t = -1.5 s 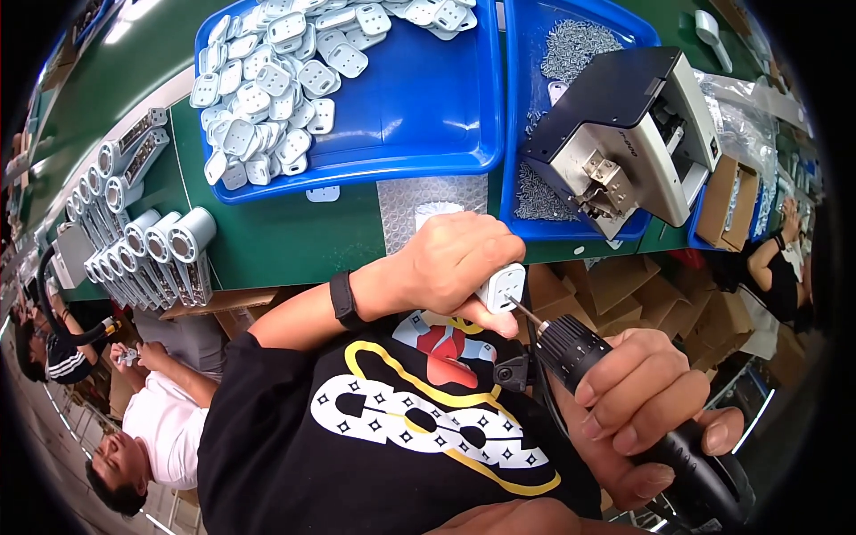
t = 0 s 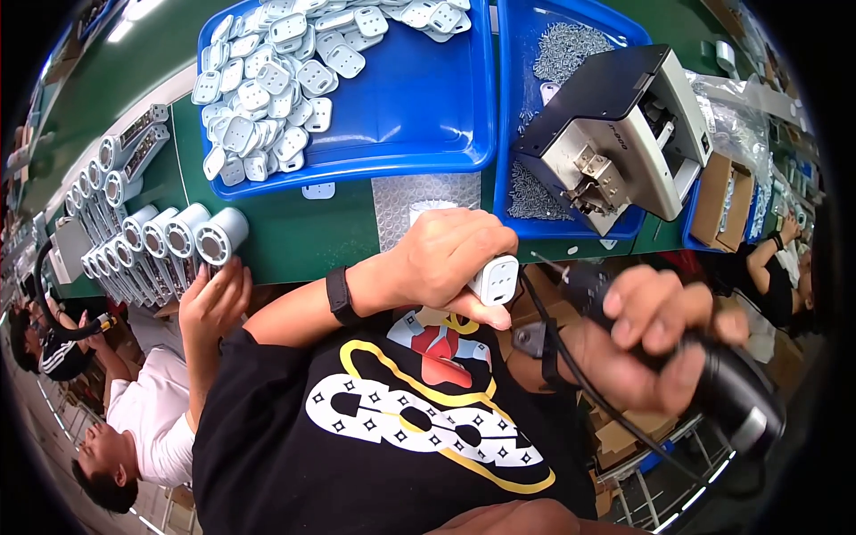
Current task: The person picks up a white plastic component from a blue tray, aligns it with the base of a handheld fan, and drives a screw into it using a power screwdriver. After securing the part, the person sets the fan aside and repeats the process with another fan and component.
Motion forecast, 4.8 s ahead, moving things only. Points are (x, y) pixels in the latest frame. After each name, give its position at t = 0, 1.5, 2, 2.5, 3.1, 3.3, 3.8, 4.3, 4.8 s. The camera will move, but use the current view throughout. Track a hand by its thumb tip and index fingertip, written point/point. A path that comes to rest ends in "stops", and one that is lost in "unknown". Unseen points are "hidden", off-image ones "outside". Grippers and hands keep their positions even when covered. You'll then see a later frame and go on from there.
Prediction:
black power screwdriver: (675, 354) (337, 37) (488, 107) (515, 267) (706, 291) (644, 418) (610, 404) (691, 306) (675, 310)
pale blue handheld fan: (457, 243) outside stops
pale blue handheld fan: (138, 160) (138, 160) (131, 162) (424, 263) (450, 232) stops
white plastic end cap: hidden hidden (421, 158) (460, 304) (482, 273) (484, 276) (489, 281) (495, 271) (490, 276)
left hand: (510, 328)/(502, 249) outside (164, 164)/(146, 133) (454, 344)/(478, 274) (483, 322)/(488, 243) (480, 327)/(489, 245) (484, 336)/(497, 250) (491, 324)/(497, 242) (482, 334)/(493, 245)
right hand: (699, 379)/(738, 316) (371, 62)/(366, 17) (401, 142)/(463, 63) (439, 318)/(495, 229) (730, 315)/(728, 238) (651, 526)/(736, 429) (584, 531)/(685, 451) (707, 317)/(739, 263) (693, 292)/(719, 252)

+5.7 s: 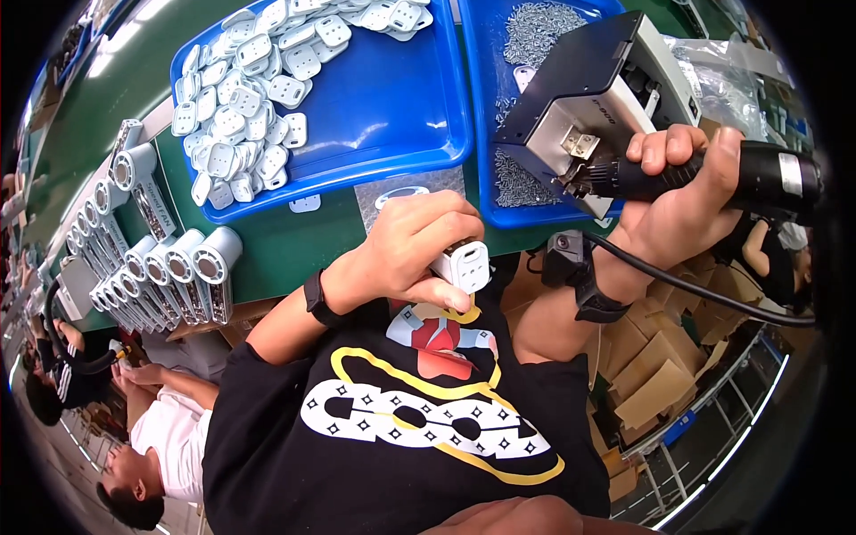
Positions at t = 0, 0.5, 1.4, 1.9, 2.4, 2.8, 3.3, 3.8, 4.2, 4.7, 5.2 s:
black power screwdriver: (702, 177) (697, 213) (639, 409) (621, 400) (718, 404) (299, 21) (312, 10) (577, 202) (544, 241) (701, 239) (621, 387)
pale blue handheld fan: (433, 233) (434, 237) (439, 232) (445, 226) (438, 166) outside outside stops
pale blue handheld fan: (126, 138) (126, 138) (126, 138) (126, 138) (126, 138) (126, 138) (123, 153) (50, 261) (431, 237) (438, 227) (438, 227)
white plastic end cap: (469, 266) (472, 270) (474, 266) (477, 263) (465, 209) hidden hidden hidden hidden hidden hidden
white plastic end cap: hidden hidden hidden hidden hidden hidden hidden (461, 226) (467, 261) (474, 266) (485, 267)
left hand: (470, 330)/(474, 240) (470, 327)/(473, 236) (470, 328)/(476, 236) (480, 319)/(482, 231) (469, 263)/(439, 173) outside (160, 127)/(150, 119) (71, 175)/(131, 79) (486, 295)/(479, 247) (476, 247)/(481, 245) (476, 240)/(486, 242)
right hand: (716, 146)/(712, 132) (716, 194)/(709, 146) (656, 519)/(728, 421) (619, 504)/(692, 408) (742, 433)/(777, 300) (303, 71)/(321, 19) (331, 40)/outside (476, 225)/(517, 141) (474, 261)/(519, 209) (675, 206)/(717, 190) (620, 475)/(713, 411)

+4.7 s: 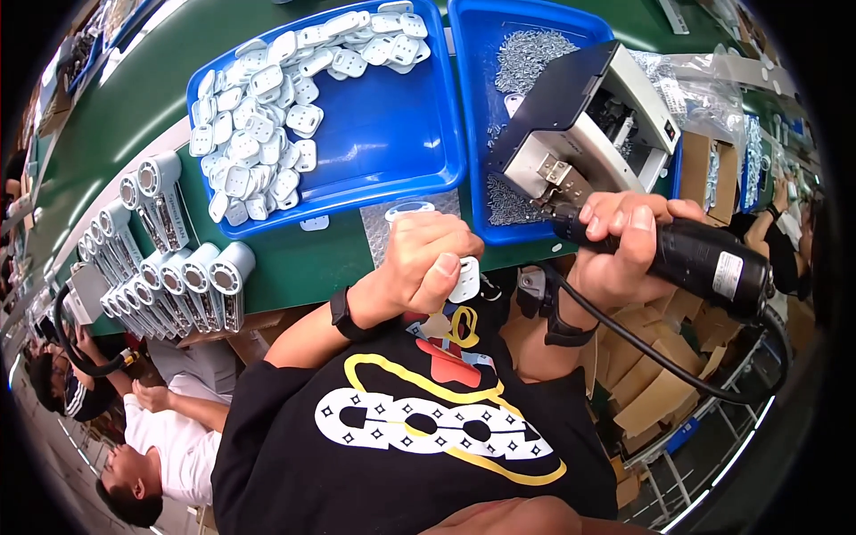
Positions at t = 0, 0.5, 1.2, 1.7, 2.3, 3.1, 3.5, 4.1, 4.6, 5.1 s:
black power screwdriver: (669, 250) (577, 379) (666, 251) (661, 274) (584, 396) (283, 85) (288, 78) (481, 277) (675, 310) (608, 392)
pale blue handheld fan: (432, 243) (439, 245) (445, 245) (443, 242) (448, 242) (181, 26) outside stops
pale blue handheld fan: (231, 281) (231, 281) (231, 281) (231, 281) (231, 281) (231, 281) (227, 287) (376, 316) (437, 254) (438, 252)
white plastic end cap: (464, 278) (473, 279) (483, 279) (480, 277) (477, 276) hidden hidden hidden hidden hidden
white plastic end cap: hidden hidden hidden hidden hidden hidden hidden (422, 351) (460, 276) (476, 277)
left hand: (464, 261)/(471, 259) (464, 255)/(475, 257) (480, 254)/(481, 255) (479, 257)/(480, 258) (476, 250)/(482, 252) outside (230, 294)/(208, 302) (401, 374)/(404, 304) (473, 313)/(472, 249) (484, 323)/(479, 249)
right hand: (642, 221)/(686, 203) (578, 456)/(658, 402) (653, 211)/(697, 210) (653, 249)/(693, 233) (578, 446)/(641, 407) (302, 115)/(309, 69) (303, 114)/(305, 70) (415, 355)/(427, 249) (666, 279)/(705, 253) (639, 466)/(691, 399)

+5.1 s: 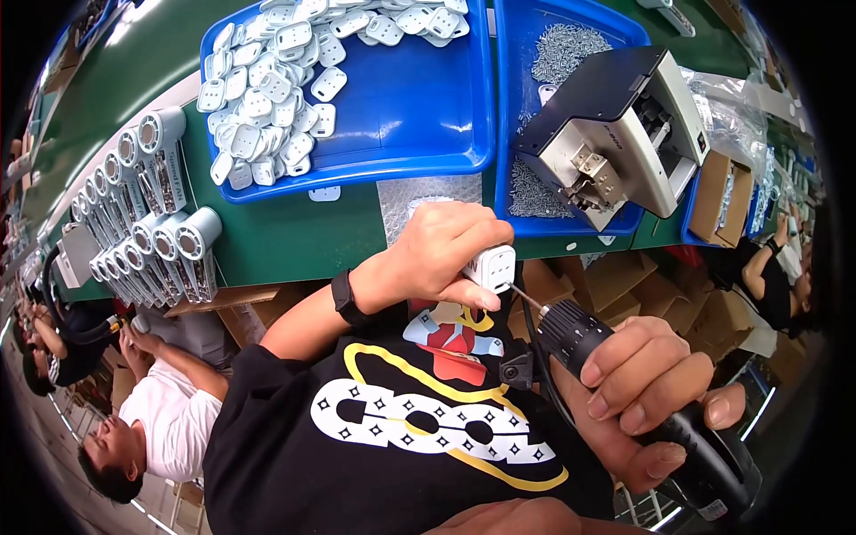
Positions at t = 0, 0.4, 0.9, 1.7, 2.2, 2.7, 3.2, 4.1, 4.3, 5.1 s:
black power screwdriver: (645, 401) (628, 386) (669, 351) (684, 364) (310, 73) (327, 40) (422, 54) (463, 193) (460, 201) (503, 209)
pale blue handheld fan: (459, 238) (458, 236) (445, 214) (422, 173) outside stops
white plastic end cap: (498, 269) (496, 271) (502, 253) (512, 221) hidden hidden hidden hidden hidden hidden
white plastic end cap: hidden hidden hidden hidden (356, 266) (356, 267) (357, 268) (328, 206) (331, 175) hidden
right hand: (668, 478)/(722, 412) (638, 449)/(697, 391) (695, 366)/(737, 310) (701, 364)/(739, 306) (350, 87)/(335, 48) (345, 71)/(339, 31) (397, 109)/(436, 78) (430, 229)/(451, 201) (433, 238)/(454, 209) (474, 239)/(497, 209)

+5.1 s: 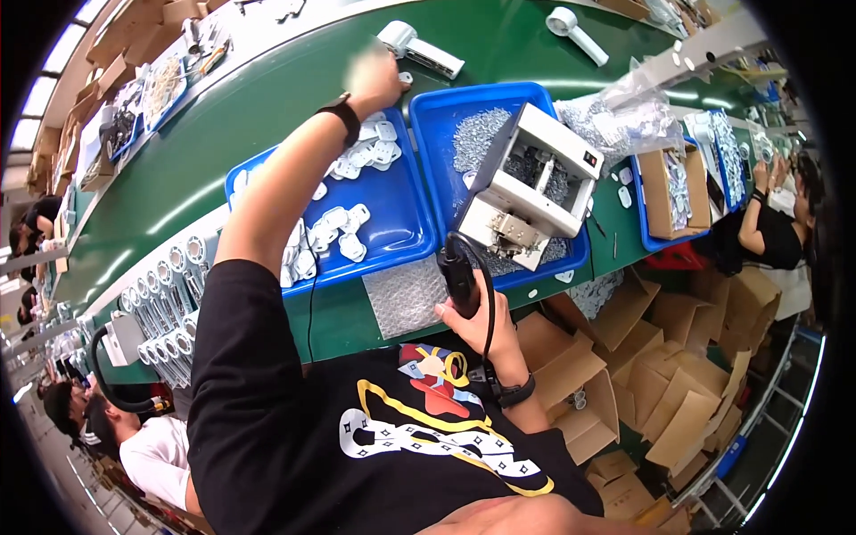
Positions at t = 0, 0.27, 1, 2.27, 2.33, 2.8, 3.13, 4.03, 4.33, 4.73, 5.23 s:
black power screwdriver: (459, 278) (452, 277) (439, 276) hidden hidden hidden (566, 319) (583, 252) (543, 348) (475, 343) (499, 360)
pale blue handheld fan: (249, 337) (249, 337) (249, 337) (286, 345) (300, 341) (360, 327) (395, 314) (410, 301) stops
white plastic end cap: hidden hidden hidden hidden hidden hidden (495, 326) (424, 314) (433, 313) stops
left hand: (408, 84)/(386, 61) (408, 79)/(403, 64) (344, 281)/(334, 237) (249, 371)/(265, 309) (261, 360)/(281, 303) (320, 341)/(359, 308) (389, 338)/(411, 301) (410, 293)/(430, 301) (419, 289)/(437, 300) (424, 293)/(441, 301) (429, 298)/(438, 303)
right hand: (441, 306)/(455, 279) (438, 306)/(453, 279) (398, 304)/(410, 264) unknown

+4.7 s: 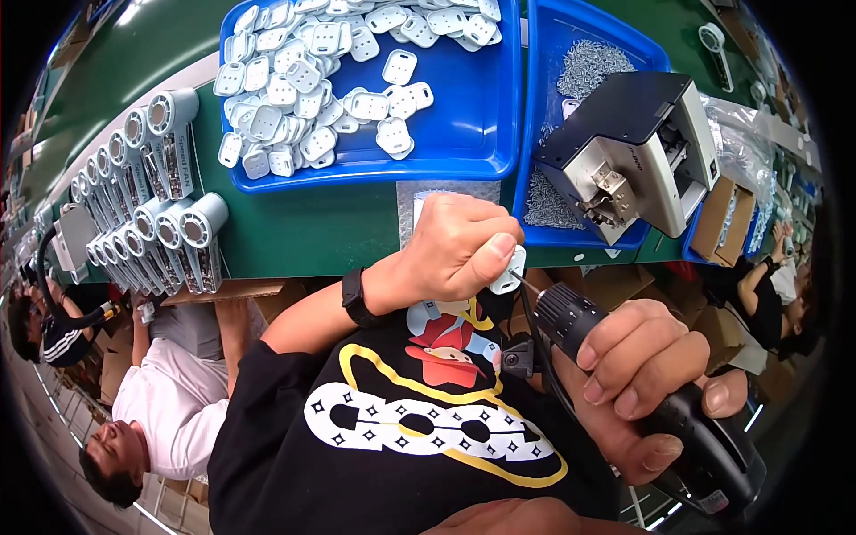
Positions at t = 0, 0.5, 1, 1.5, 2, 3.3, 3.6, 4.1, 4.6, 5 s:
black power screwdriver: (649, 395) (635, 398) (663, 380) (675, 352) (700, 338) (544, 268) (601, 283) (695, 359) (703, 325) (685, 371)
pale blue handheld fan: (461, 234) (462, 233) (464, 234) (463, 232) (370, 116) outside outside hidden hidden hidden
pale blue handheld fan: (202, 238) (202, 238) (202, 238) (202, 238) (202, 238) (385, 292) (463, 248) (465, 237) stops
white plastic end cap: (507, 269) (499, 270) (505, 269) (509, 271) (483, 145) hidden hidden hidden hidden hidden
white plastic end cap: hidden hidden hidden hidden hidden (444, 328) (490, 275) (499, 262) stops
left hand: (504, 239)/(505, 246) (507, 246)/(501, 248) (502, 238)/(501, 248) (510, 240)/(507, 247) (504, 124)/(439, 120) (401, 337)/(404, 262) (498, 308)/(502, 253) (507, 300)/(508, 235) stops
right hand: (646, 485)/(723, 397) (622, 471)/(695, 407) (690, 419)/(735, 348) (688, 434)/(734, 343) (685, 325)/(703, 247) (459, 312)/(479, 211) (535, 262)/(591, 223) (710, 298)/(733, 296) (706, 270)/(739, 273) (704, 332)/(739, 315)

